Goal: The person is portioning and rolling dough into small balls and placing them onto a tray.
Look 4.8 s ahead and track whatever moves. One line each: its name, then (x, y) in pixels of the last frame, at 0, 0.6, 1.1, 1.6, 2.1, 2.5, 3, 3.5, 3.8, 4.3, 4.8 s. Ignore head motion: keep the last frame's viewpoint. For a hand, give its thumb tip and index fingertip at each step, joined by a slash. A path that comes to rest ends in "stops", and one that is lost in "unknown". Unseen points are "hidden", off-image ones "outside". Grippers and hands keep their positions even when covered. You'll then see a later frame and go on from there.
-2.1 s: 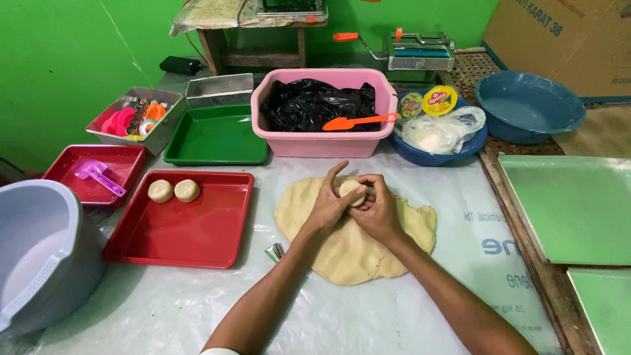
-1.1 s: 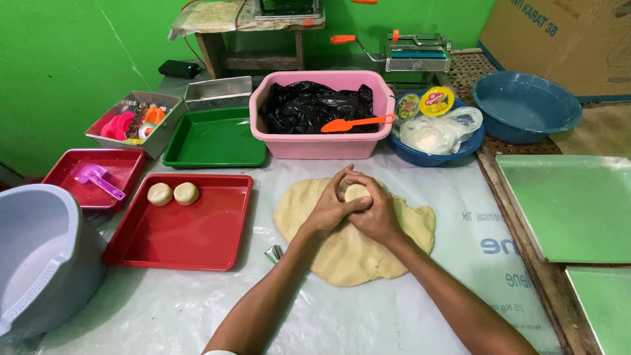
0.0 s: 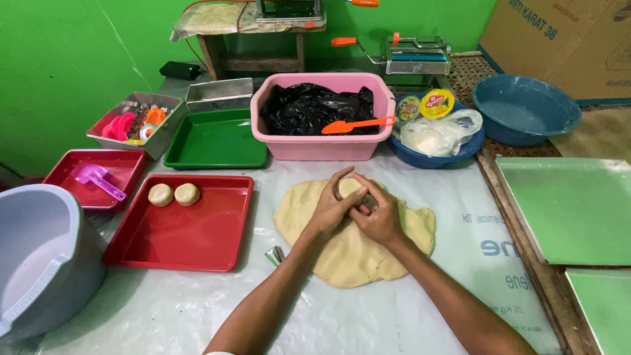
left hand: (366, 192)/(354, 168) (360, 185)/(351, 167) (363, 188)/(352, 164) (361, 190)/(349, 166) (366, 195)/(353, 167) (365, 192)/(359, 170) (342, 173)/(341, 163) (347, 177)/(352, 169) (351, 182)/(350, 165) (351, 181)/(348, 164) (358, 185)/(349, 165)
right hand: (351, 208)/(352, 175) (345, 214)/(344, 182) (353, 201)/(355, 174) (348, 205)/(353, 179) (350, 204)/(345, 185) (348, 207)/(349, 182) (346, 197)/(352, 182) (351, 202)/(350, 184) (365, 187)/(364, 172) (359, 189)/(357, 175) (348, 202)/(352, 176)

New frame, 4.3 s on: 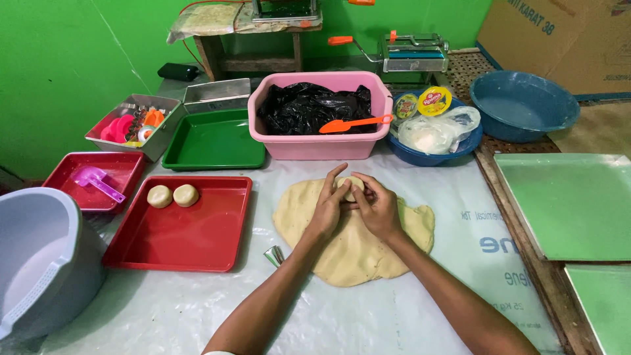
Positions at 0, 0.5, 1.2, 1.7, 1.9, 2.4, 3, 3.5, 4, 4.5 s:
small pale dough ball: (351, 188) (350, 189) (356, 198) (357, 197) (358, 198) (360, 198) (353, 190) (356, 196) (355, 195) (348, 193)
left hand: (348, 180)/(345, 164) (355, 184)/(346, 165) (358, 190)/(345, 167) (364, 198)/(349, 168) (368, 206)/(352, 166) (370, 209)/(354, 165) (354, 183)/(343, 165) (366, 201)/(351, 167) (360, 193)/(351, 170) (355, 186)/(354, 169)
right hand: (356, 189)/(353, 175) (345, 202)/(349, 176) (344, 205)/(347, 183) (347, 204)/(347, 180) (348, 202)/(345, 185) (351, 199)/(350, 187) (349, 200)/(351, 172) (350, 205)/(346, 185) (348, 204)/(346, 180) (341, 205)/(349, 179)

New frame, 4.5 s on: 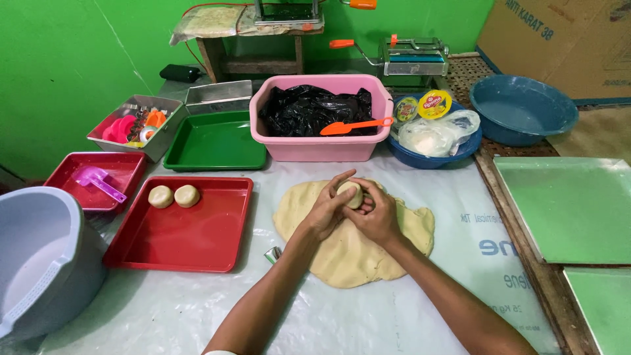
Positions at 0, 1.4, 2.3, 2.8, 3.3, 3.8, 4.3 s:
left hand: (356, 188)/(354, 171) (365, 203)/(348, 166) (363, 202)/(340, 164) (363, 201)/(340, 163) (364, 201)/(342, 165) (367, 203)/(344, 165) (343, 182)/(339, 168)
right hand: (341, 207)/(350, 180) (350, 203)/(337, 186) (352, 202)/(340, 182) (347, 199)/(341, 182) (349, 202)/(341, 182) (346, 198)/(341, 185) (346, 208)/(345, 174)

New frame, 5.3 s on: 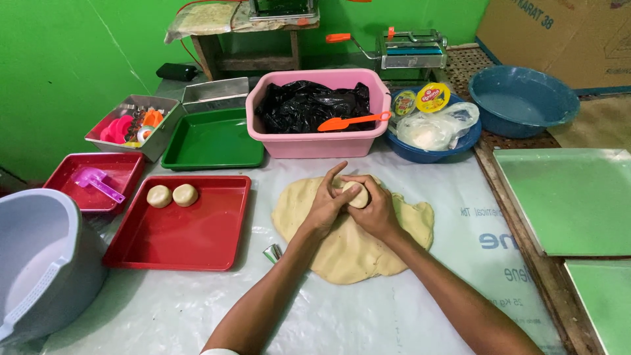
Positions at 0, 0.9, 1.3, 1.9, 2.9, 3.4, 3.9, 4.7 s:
right hand: (346, 200)/(343, 178) (342, 206)/(342, 190) (342, 204)/(341, 187) (343, 200)/(345, 185) (336, 210)/(341, 184) (346, 201)/(346, 179) (337, 208)/(340, 183) (346, 201)/(343, 183)

